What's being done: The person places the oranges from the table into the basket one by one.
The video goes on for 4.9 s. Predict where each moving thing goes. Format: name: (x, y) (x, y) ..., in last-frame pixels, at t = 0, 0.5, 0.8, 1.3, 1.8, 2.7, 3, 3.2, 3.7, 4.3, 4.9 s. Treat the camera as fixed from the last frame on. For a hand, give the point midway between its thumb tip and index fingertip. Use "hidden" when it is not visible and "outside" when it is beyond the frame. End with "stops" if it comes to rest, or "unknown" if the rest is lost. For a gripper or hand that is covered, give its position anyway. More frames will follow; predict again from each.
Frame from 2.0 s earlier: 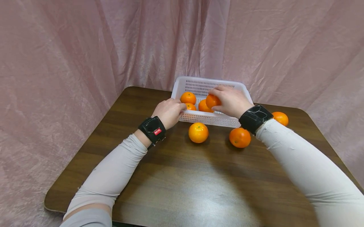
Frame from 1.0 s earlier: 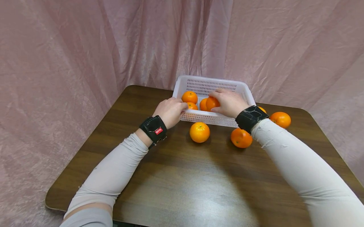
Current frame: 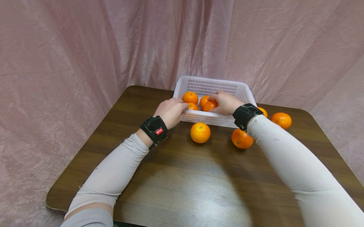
right hand: (206, 107) (206, 107) (206, 108) (206, 108) (206, 108) (208, 106) (208, 104) (209, 103) (210, 102) (212, 105) (214, 110)

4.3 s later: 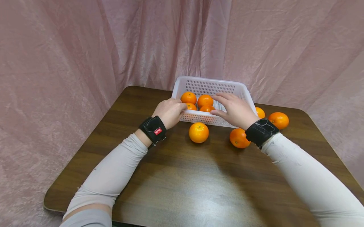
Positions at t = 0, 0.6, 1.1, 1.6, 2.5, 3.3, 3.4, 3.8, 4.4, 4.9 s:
right hand: (210, 105) (212, 110) (216, 115) (219, 121) (230, 131) (233, 135) stops

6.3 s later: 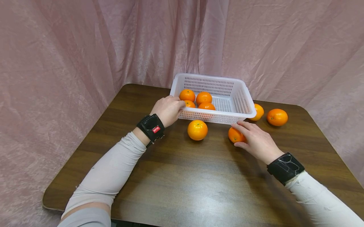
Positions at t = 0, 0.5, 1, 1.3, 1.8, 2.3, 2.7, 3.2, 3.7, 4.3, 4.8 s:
orange: (238, 134) (239, 134) (239, 135) (239, 135) (241, 134) (241, 134) (241, 133) (242, 130) (242, 126) (243, 119) (243, 113)
right hand: (231, 135) (231, 135) (232, 135) (232, 135) (234, 135) (234, 135) (235, 135) (236, 132) (235, 127) (236, 120) (236, 115)

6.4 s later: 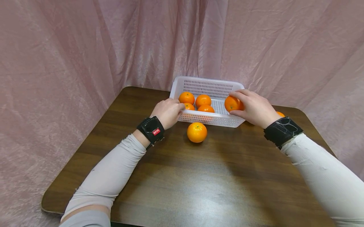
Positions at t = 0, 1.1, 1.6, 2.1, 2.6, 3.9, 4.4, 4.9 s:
orange: (234, 104) (228, 99) (226, 99) (226, 99) (223, 100) (222, 102) stops
right hand: (228, 104) (222, 100) (220, 99) (220, 99) (217, 99) (215, 102) stops

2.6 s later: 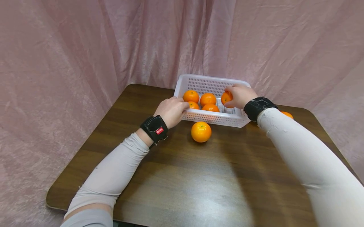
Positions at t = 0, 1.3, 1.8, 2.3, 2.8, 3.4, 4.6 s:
orange: (229, 99) (227, 101) (226, 102) (226, 103) (225, 103) (224, 104) (226, 107)

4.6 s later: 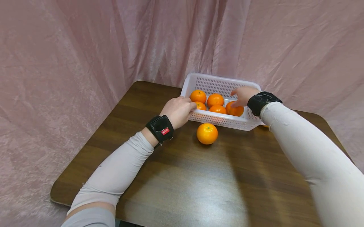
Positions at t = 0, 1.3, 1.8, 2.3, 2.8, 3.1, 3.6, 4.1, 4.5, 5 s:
right hand: (230, 101) (224, 103) (218, 112) (218, 117) (214, 126) (210, 131) (206, 134) (204, 135) stops

